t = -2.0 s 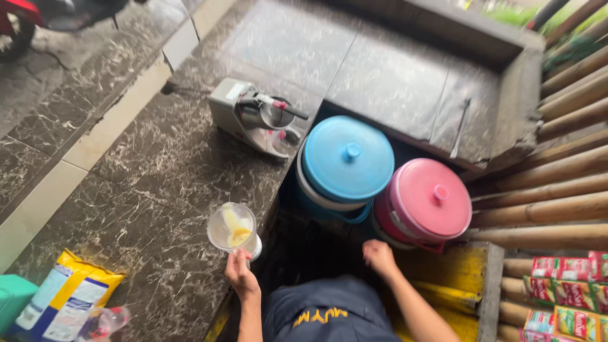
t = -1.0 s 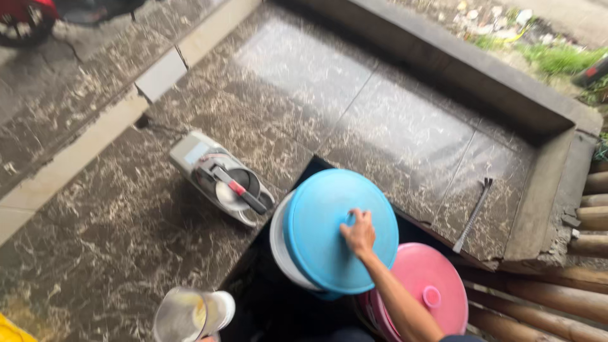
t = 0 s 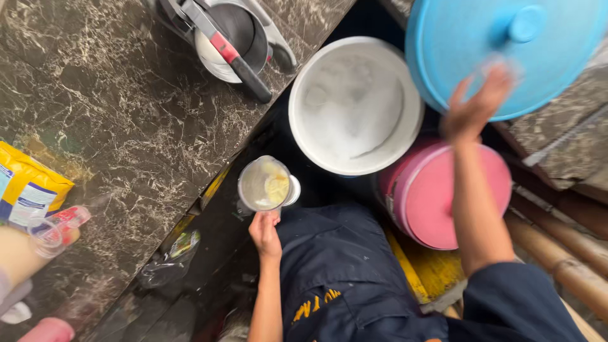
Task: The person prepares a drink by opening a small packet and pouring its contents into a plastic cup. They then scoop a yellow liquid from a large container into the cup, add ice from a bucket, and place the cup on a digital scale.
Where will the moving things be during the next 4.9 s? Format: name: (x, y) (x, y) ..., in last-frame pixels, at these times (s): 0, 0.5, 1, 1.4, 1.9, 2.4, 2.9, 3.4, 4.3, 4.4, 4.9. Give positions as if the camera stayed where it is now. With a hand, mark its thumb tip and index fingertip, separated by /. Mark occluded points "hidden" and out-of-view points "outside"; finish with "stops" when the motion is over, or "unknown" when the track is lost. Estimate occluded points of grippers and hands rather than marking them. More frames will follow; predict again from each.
clear blender jar: (267, 185) (285, 189) (285, 195) (279, 195) (286, 180) (293, 166) (280, 188) (281, 189) (289, 189) (275, 202) outside
white plastic scoop: hidden (319, 102) (322, 98) (323, 129) (336, 140) (310, 158) (324, 110) (325, 137) (330, 136) (320, 131) hidden
left hand: (267, 212)/(275, 213) (286, 215)/(291, 215) (287, 220)/(292, 220) (284, 219)/(289, 220) (288, 205)/(290, 209) (294, 187)/(293, 190) (282, 211)/(283, 214) (283, 211)/(285, 215) (289, 213)/(289, 218) (276, 228)/(277, 232) outside
right hand: (456, 89)/(470, 75) (331, 112)/(334, 109) (339, 102)/(338, 98) (336, 122)/(337, 121) (351, 146)/(353, 147) (341, 168)/(338, 161) (340, 120)/(338, 119) (342, 136)/(341, 137) (347, 159)/(346, 146) (348, 154)/(345, 137) (211, 265)/(208, 259)

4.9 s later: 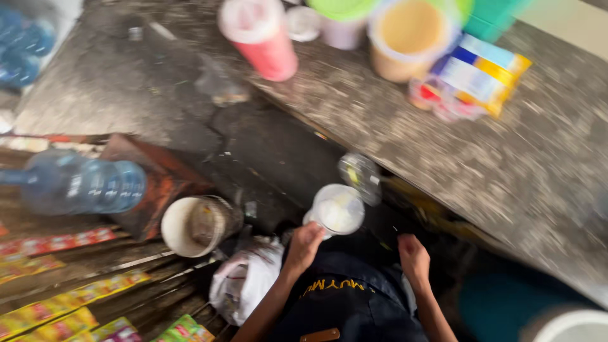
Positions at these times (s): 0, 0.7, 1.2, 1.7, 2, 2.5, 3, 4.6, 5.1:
clear blender jar: (335, 211) (206, 51) (223, 6) (223, 5) (223, 5) (226, 7) outside outside outside
pink lidded pitcher: (259, 36) (259, 36) outside outside outside (287, 50) (324, 75) (325, 86) (325, 86)
left hand: (322, 232)/(318, 239) (186, 66)/(192, 80) outside/(204, 1) (174, 53)/(176, 56) (173, 52)/(174, 53) outside outside unknown
right hand: (400, 244)/(401, 238) (302, 36)/(295, 50) outside outside/(241, 3) outside/(242, 5) (306, 50)/(306, 47) (314, 61)/(323, 70) outside (300, 0)/(315, 0)

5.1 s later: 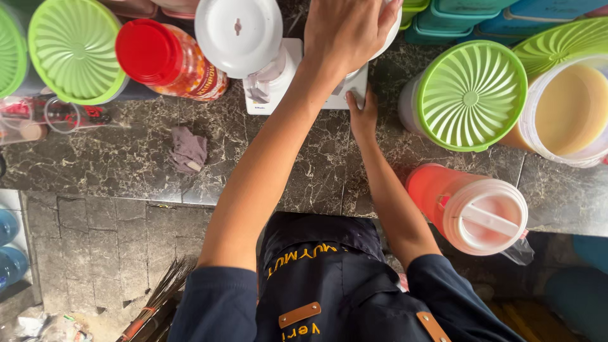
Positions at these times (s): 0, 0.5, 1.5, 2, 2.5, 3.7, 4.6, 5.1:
round green ribbed lid: (562, 43) (562, 43) (562, 43) outside (602, 112) hidden hidden hidden
purple cleaning cloth: (188, 150) (188, 150) (188, 150) (188, 150) (188, 150) (172, 149) (152, 115) (152, 115)
red-printed clear plastic cup: (71, 115) (71, 115) (71, 115) (71, 115) (71, 115) (71, 115) (101, 107) (234, 117)
red-printed clear plastic cup: (19, 109) (19, 109) (19, 109) (19, 109) (19, 109) (19, 109) (14, 103) (84, 96)
right hand: (349, 94)/(362, 81) (349, 92)/(362, 78) outside outside (555, 161)/(553, 147) (181, 150)/(175, 142) (82, 129)/(92, 102) (179, 139)/(193, 123)

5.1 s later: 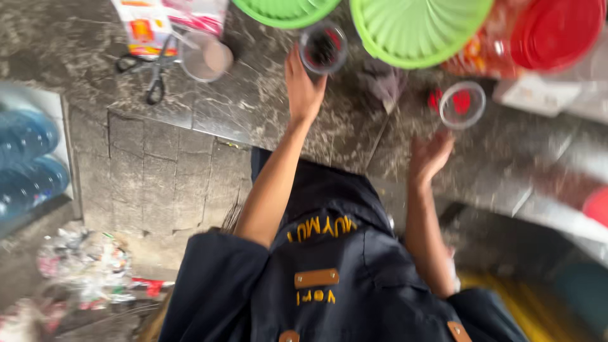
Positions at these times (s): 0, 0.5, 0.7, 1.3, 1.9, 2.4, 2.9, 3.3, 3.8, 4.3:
purple cleaning cloth: (383, 84) (309, 103) (256, 93) (253, 27) (301, 145) (268, 127) (116, 43) outside (99, 82) (281, 189)
plastic cup with brown powder: (206, 57) (206, 57) (201, 51) (179, 52) (227, 24) stops
black-handled scissors: (150, 70) (150, 70) (150, 70) (150, 70) (150, 70) (131, 104) (38, 111) (26, 228) (6, 142) (91, 91)
left hand: (322, 78)/(294, 51) (234, 86)/(176, 56) (212, 68)/(152, 20) (194, 68)/(132, 10) (242, 70)/(184, 17) (146, 116)/(122, 101) (60, 136)/(61, 126) (52, 227)/(57, 223) (45, 164)/(44, 153) (125, 117)/(116, 105)
right hand: (411, 122)/(444, 110) (295, 122)/(297, 97) (233, 114)/(232, 87) (247, 55)/(250, 28) (305, 161)/(301, 138) (255, 134)/(262, 116) (121, 64)/(105, 41) outside (106, 103)/(81, 79) (279, 189)/(274, 178)

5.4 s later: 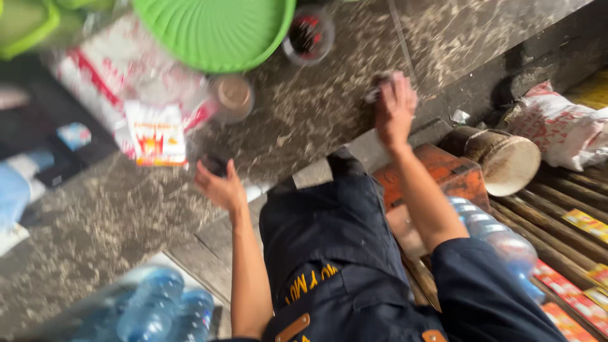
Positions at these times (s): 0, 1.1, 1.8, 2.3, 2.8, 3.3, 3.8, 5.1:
purple cleaning cloth: (385, 87) outside outside outside outside outside outside outside
black-handled scissors: (213, 165) (231, 143) stops
left hand: (231, 159)/(195, 161) (410, 89)/(378, 77) outside outside outside outside outside outside
right hand: (378, 100)/(380, 82) outside outside outside outside outside outside outside

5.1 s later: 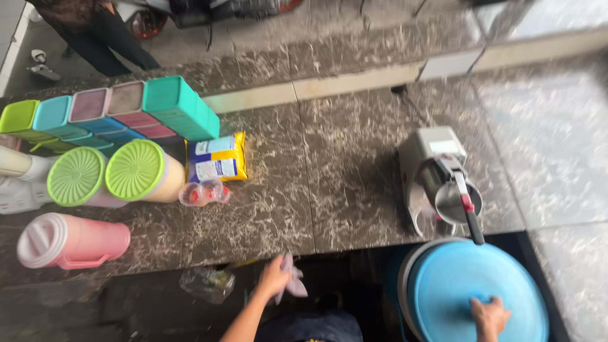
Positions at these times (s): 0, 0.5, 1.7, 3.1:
blue bucket lid: (480, 296) (391, 298) hidden hidden
purple cleaning cloth: (292, 279) (204, 331) (7, 284) outside
left hand: (288, 275)/(281, 261) (207, 324)/(210, 315) (23, 281)/(31, 275) outside
right hand: (457, 291)/(483, 291) (275, 290)/(275, 278) (27, 294)/(26, 288) (22, 266)/(31, 261)

